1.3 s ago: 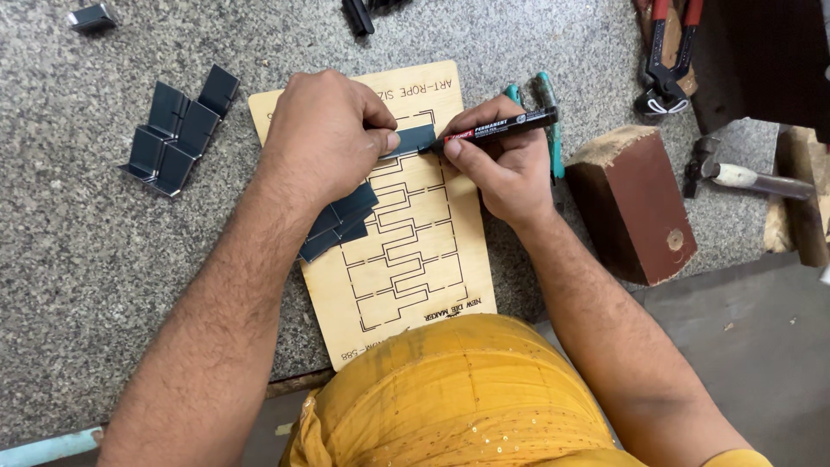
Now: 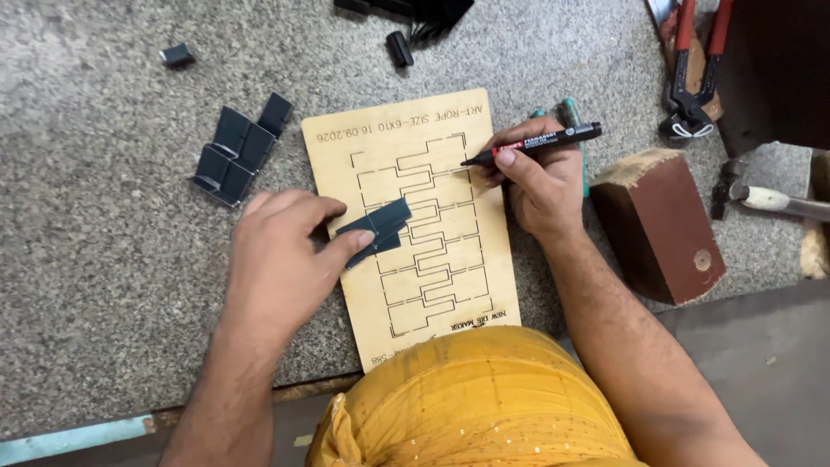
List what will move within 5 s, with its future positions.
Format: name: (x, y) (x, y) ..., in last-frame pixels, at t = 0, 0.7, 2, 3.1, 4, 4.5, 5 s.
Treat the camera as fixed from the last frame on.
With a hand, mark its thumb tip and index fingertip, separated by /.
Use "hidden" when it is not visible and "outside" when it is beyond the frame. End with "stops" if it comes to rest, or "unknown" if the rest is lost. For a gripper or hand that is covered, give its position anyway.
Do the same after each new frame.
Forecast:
black permanent marker: (534, 144) (540, 147) (519, 158) (543, 145) (534, 148) (538, 147) (536, 155)
dark bent steel strip: (372, 222) (437, 167) (430, 165) (326, 132) (241, 169) stops
dark bent steel strip: hidden (370, 242) (370, 242) (370, 242) (366, 239) (411, 182) (431, 169)
left hand: (363, 238)/(341, 209) (430, 168)/(429, 157) (423, 164)/(425, 154) (314, 146)/(306, 123) (372, 262)/(348, 236) (407, 195)/(397, 185) (427, 165)/(425, 153)
right hand: (508, 154)/(513, 141) (513, 158)/(514, 142) (483, 170)/(493, 156) (516, 155)/(517, 143) (509, 154)/(510, 141) (514, 157)/(514, 142) (510, 164)/(514, 150)

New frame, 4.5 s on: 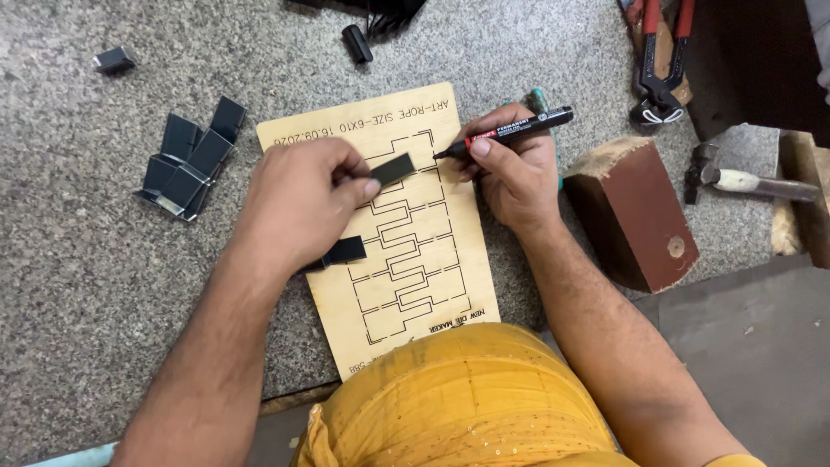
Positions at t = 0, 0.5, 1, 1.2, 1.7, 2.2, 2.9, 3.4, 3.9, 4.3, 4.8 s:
black permanent marker: (506, 134) (504, 142) (500, 144) (499, 144) (488, 153) (488, 151) (504, 138) (502, 137) (503, 137) (508, 144) (506, 145)
dark bent steel strip: (379, 176) (399, 161) (399, 164) (401, 163) (400, 164) (398, 163) (195, 148) (195, 178) stops
dark bent steel strip: (331, 254) (331, 254) (331, 254) (331, 254) (331, 254) (331, 254) (331, 254) (331, 254) (363, 199) (401, 171) (399, 171)
left hand: (374, 190)/(364, 181) (394, 158)/(392, 146) (394, 160)/(392, 145) (394, 161)/(392, 145) (394, 161)/(392, 145) (394, 161)/(392, 148) (192, 153)/(176, 132) (242, 230)/(212, 200) (358, 218)/(346, 211) (391, 173)/(394, 162) (389, 169)/(393, 153)
right hand: (482, 145)/(482, 130) (478, 152)/(482, 138) (466, 157)/(473, 141) (465, 156)/(472, 141) (452, 168)/(462, 152) (451, 165)/(460, 151) (477, 150)/(480, 136) (475, 150)/(477, 136) (477, 152)/(480, 138) stops

